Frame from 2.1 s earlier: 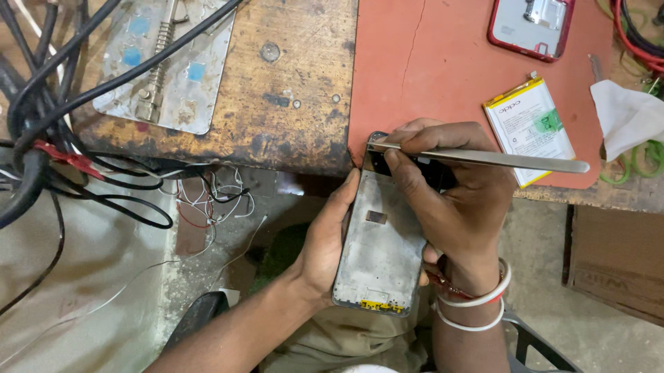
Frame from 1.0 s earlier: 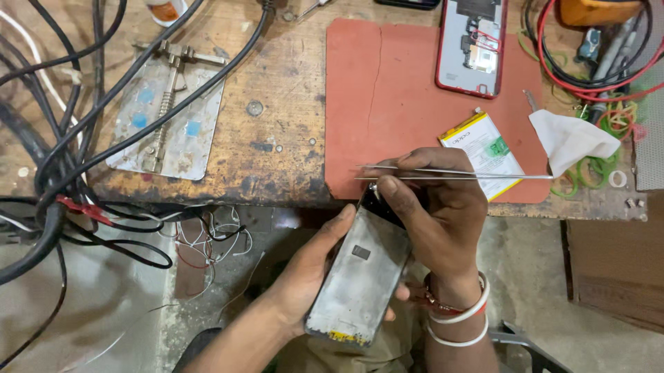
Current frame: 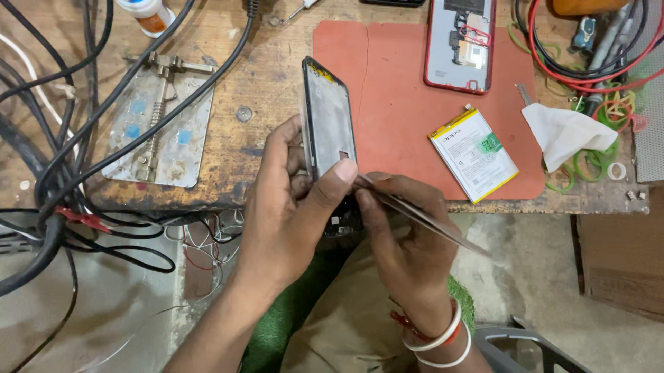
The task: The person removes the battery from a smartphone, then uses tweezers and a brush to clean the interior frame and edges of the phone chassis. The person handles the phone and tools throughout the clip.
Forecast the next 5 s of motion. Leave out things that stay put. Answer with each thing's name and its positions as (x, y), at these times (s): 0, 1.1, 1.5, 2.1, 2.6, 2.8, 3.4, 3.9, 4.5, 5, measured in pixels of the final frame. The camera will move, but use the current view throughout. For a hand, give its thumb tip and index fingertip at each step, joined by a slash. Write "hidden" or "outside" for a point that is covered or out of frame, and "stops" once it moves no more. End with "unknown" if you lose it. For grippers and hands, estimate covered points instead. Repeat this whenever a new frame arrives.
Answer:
gray and black phone chassis: (331, 145) (359, 220) (358, 219) (358, 222) (357, 219) (360, 222) (357, 219) (362, 222) (358, 218) (363, 216)
long metal tweezers: (425, 219) (463, 160) (459, 159) (460, 154) (461, 164) (461, 161) (459, 156) (451, 162) (456, 144) (446, 147)
left hand: (343, 170)/(313, 119) (361, 214)/(304, 151) (357, 215)/(306, 154) (358, 219)/(309, 154) (361, 213)/(307, 154) (361, 221)/(310, 156) (362, 221)/(304, 155) (364, 223)/(311, 158) (360, 221)/(304, 149) (316, 210)/(377, 205)
right hand: (365, 198)/(386, 180) (403, 148)/(420, 139) (395, 147)/(409, 142) (393, 151)/(408, 141) (390, 145)/(405, 148) (391, 148)/(406, 148) (392, 154)/(408, 148) (384, 150)/(400, 146) (388, 144)/(405, 133) (382, 143)/(399, 130)

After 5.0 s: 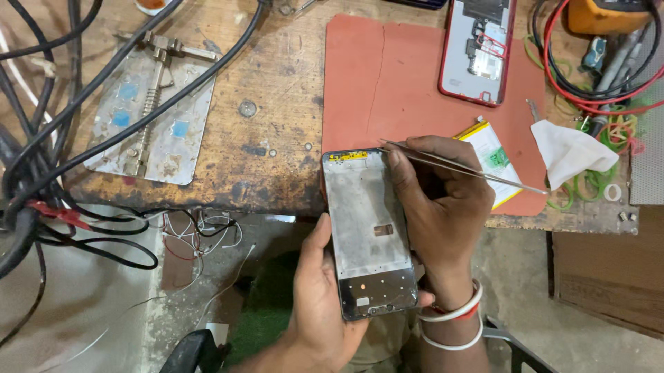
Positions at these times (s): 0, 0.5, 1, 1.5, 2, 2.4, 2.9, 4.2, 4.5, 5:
gray and black phone chassis: (369, 233) (369, 237) (370, 231) (371, 227) (377, 228) (382, 226) (374, 243) (369, 241) (370, 251) (320, 225)
long metal tweezers: (464, 169) (465, 162) (483, 143) (501, 142) (511, 146) (515, 166) (512, 168) (467, 165) (461, 164) (426, 163)
left hand: (320, 224)/(384, 222) (324, 224)/(403, 237) (339, 232)/(401, 238) (337, 227)/(398, 229) (351, 224)/(386, 233) (356, 225)/(390, 233) (326, 221)/(398, 238) (328, 215)/(399, 237) (325, 217)/(401, 239) (246, 249)/(285, 192)
right hand: (395, 159)/(415, 146) (394, 158)/(417, 143) (401, 145)/(423, 136) (401, 147)/(425, 140) (420, 149)/(440, 138) (423, 169)/(441, 155) (431, 166)/(447, 151) (376, 173)/(391, 157) (386, 168)/(405, 152) (397, 162)/(410, 150)

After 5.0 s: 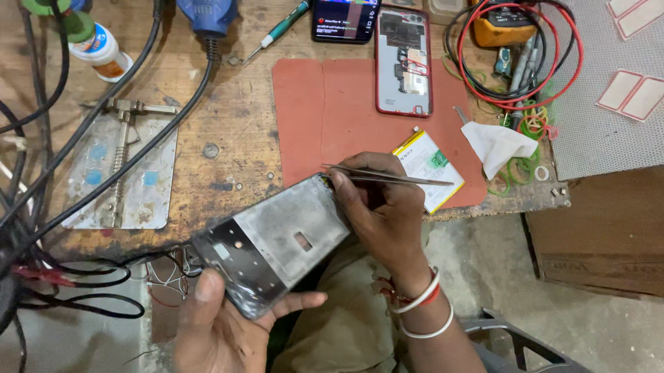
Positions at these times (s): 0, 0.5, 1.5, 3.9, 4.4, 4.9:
gray and black phone chassis: (275, 243) (268, 204) (292, 213) hidden (305, 205) (291, 214)
long metal tweezers: (388, 176) (366, 127) hidden (358, 136) stops
green precision screwdriver: (280, 28) (280, 28) (294, 4) (372, 105) stops
left hand: (206, 273)/(243, 220) (278, 236)/(267, 212) (301, 225)/(298, 205) unknown
right hand: (338, 178)/(348, 166) (375, 161)/(378, 147) (256, 40)/(255, 32) outside outside (544, 231)/(571, 223)

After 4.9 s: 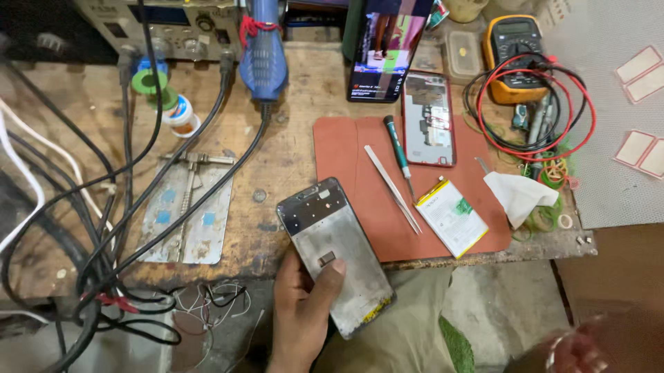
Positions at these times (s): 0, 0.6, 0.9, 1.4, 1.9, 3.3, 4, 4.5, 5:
gray and black phone chassis: (335, 256) (313, 263) (308, 264) (311, 264) (314, 270) (286, 209) (284, 214) (282, 216) (278, 214)
blue-handled scraper brush: hidden (472, 274) (439, 239) (425, 215) (426, 193) (411, 260) (413, 244) (413, 241) (407, 283)
left hand: (339, 266)/(332, 242) (327, 278)/(295, 206) (321, 275)/(297, 206) (326, 273)/(308, 207) (328, 275)/(308, 212) (251, 196)/(304, 170) (221, 240)/(295, 185) (222, 237)/(300, 187) (219, 232)/(293, 180)
right hand: (568, 279)/(591, 272) (423, 260)/(422, 249) (417, 227)/(398, 226) (417, 198)/(397, 206) (453, 166)/(423, 186) (382, 249)/(388, 240) (374, 245)/(379, 229) (371, 244)/(374, 231) (355, 276)/(363, 260)

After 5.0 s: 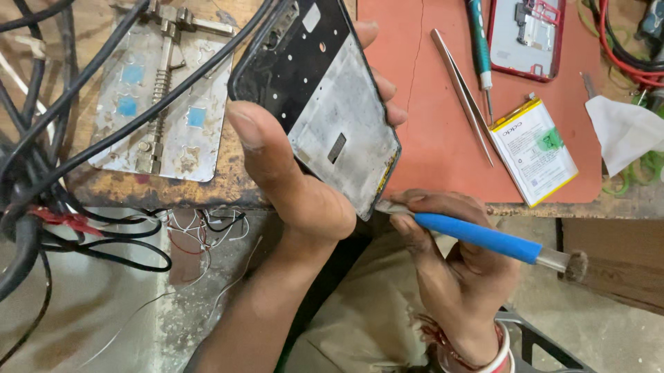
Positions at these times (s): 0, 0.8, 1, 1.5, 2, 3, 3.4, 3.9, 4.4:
gray and black phone chassis: (324, 109) (317, 110) (318, 116) (320, 115) (317, 113) (348, 108) (358, 117) stops
blue-handled scraper brush: (481, 237) (476, 243) (470, 231) (467, 259) (478, 211) (469, 245) (459, 245) (444, 199) (438, 190)
left hand: (219, 126)/(347, 51) (218, 135)/(341, 63) (216, 129)/(342, 56) (215, 135)/(349, 71) (223, 139)/(341, 69) (251, 22)/(377, 62) (270, 14)/(380, 48) (278, 28)/(344, 10) (284, 46)/(367, 40)
right hand: (401, 215)/(420, 197) (395, 203)/(420, 190) (398, 198)/(425, 181) (392, 205)/(423, 195) (410, 195)/(438, 183) (429, 212)/(449, 192) (424, 210)/(440, 182) (418, 185)/(432, 162) (415, 179)/(427, 156)

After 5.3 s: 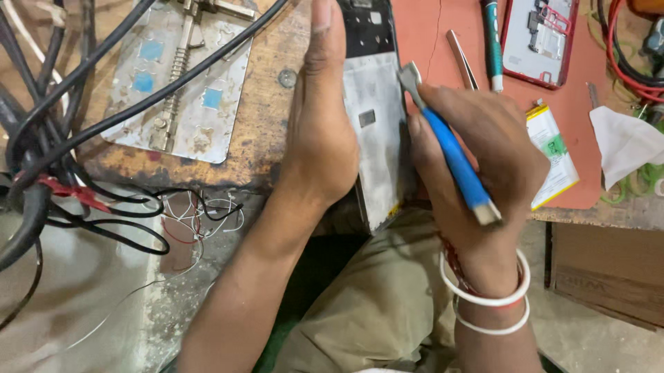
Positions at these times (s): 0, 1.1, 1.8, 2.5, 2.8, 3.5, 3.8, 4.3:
gray and black phone chassis: (371, 109) (376, 124) (395, 120) (382, 131) (396, 141) (391, 145) (398, 141) (395, 137)
blue-handled scraper brush: (450, 147) (455, 205) (468, 230) (460, 122) (463, 283) (467, 176) (458, 284) (456, 251)
left hand: (339, 71)/(325, 5) (326, 24)/outside (348, 12)/outside (353, 14)/(415, 3) (361, 27)/(427, 4) (356, 20)/outside (355, 31)/outside (350, 28)/outside
right hand: (422, 139)/(435, 114) (427, 169)/(444, 147) (432, 186)/(453, 164) (431, 120)/(451, 91) (426, 229)/(445, 204) (439, 152)/(459, 124) (428, 248)/(450, 221) (429, 229)/(448, 202)

